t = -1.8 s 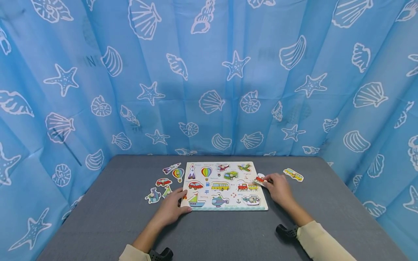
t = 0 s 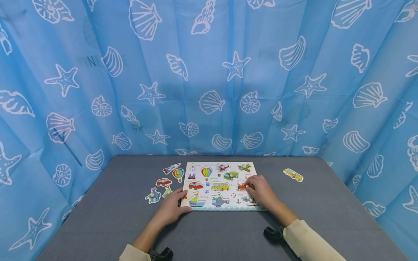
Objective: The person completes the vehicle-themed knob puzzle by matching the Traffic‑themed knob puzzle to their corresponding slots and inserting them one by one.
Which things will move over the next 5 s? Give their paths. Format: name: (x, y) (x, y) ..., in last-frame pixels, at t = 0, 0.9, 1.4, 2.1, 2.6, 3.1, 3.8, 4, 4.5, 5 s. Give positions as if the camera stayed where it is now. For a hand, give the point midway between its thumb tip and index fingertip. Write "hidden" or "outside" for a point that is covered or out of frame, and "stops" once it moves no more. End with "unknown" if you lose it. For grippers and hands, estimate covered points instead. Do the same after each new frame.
yellow bus puzzle piece: (293, 175) (293, 175) (293, 175) (293, 174) (292, 174) (290, 175) (284, 177) (282, 178) (278, 177) (269, 178)
right hand: (249, 187) (252, 188) (259, 183) (281, 175) (295, 173) (296, 176) (289, 177) (289, 176) (283, 176) (276, 176)

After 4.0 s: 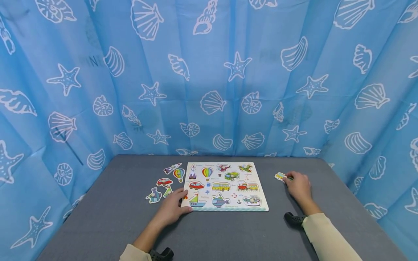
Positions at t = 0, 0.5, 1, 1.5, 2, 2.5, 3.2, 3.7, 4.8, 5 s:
yellow bus puzzle piece: (283, 178) (279, 178) (270, 178) (262, 179) (253, 182) (245, 184) (234, 185) (226, 186) (220, 186) (220, 186)
right hand: (290, 177) (284, 177) (277, 177) (268, 178) (258, 181) (250, 184) (239, 185) (229, 187) (222, 186) (222, 186)

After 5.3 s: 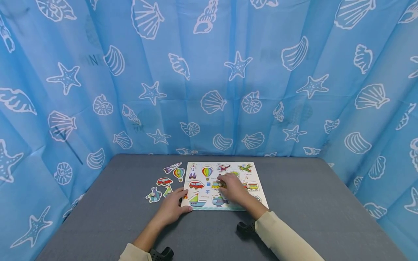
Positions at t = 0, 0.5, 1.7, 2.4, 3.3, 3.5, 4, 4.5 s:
right hand: (222, 184) (228, 177) (261, 180) (263, 182) stops

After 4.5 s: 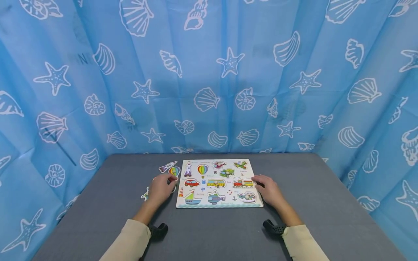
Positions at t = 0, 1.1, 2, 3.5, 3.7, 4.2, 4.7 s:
hot-air balloon puzzle piece: (174, 172) (175, 172) (175, 173) (197, 166) (199, 167) (202, 168) (203, 170)
left hand: (180, 181) (177, 174) (178, 173) (201, 167) (203, 168) (206, 168) (207, 171)

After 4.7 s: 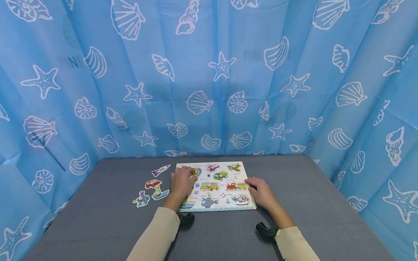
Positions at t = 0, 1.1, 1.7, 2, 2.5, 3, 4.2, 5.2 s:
rocket puzzle piece: (161, 170) (161, 170) (161, 170) (162, 170) (162, 170) (161, 172) (172, 169) (181, 169)
left hand: (200, 174) (195, 176) (182, 171) (176, 170) (170, 171) (165, 171) (176, 169) (186, 171)

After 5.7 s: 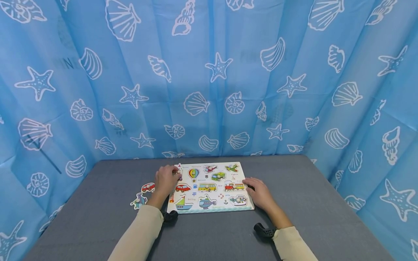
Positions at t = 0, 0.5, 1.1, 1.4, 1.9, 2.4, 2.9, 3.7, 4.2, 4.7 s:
sailboat puzzle piece: (159, 196) (159, 196) (159, 196) (159, 196) (159, 196) (158, 196) (158, 195) (162, 195) (172, 198) (181, 202)
left hand: (184, 173) (184, 174) (177, 176) (174, 178) (167, 186) (162, 196) (161, 197) (166, 196) (176, 198) (183, 201)

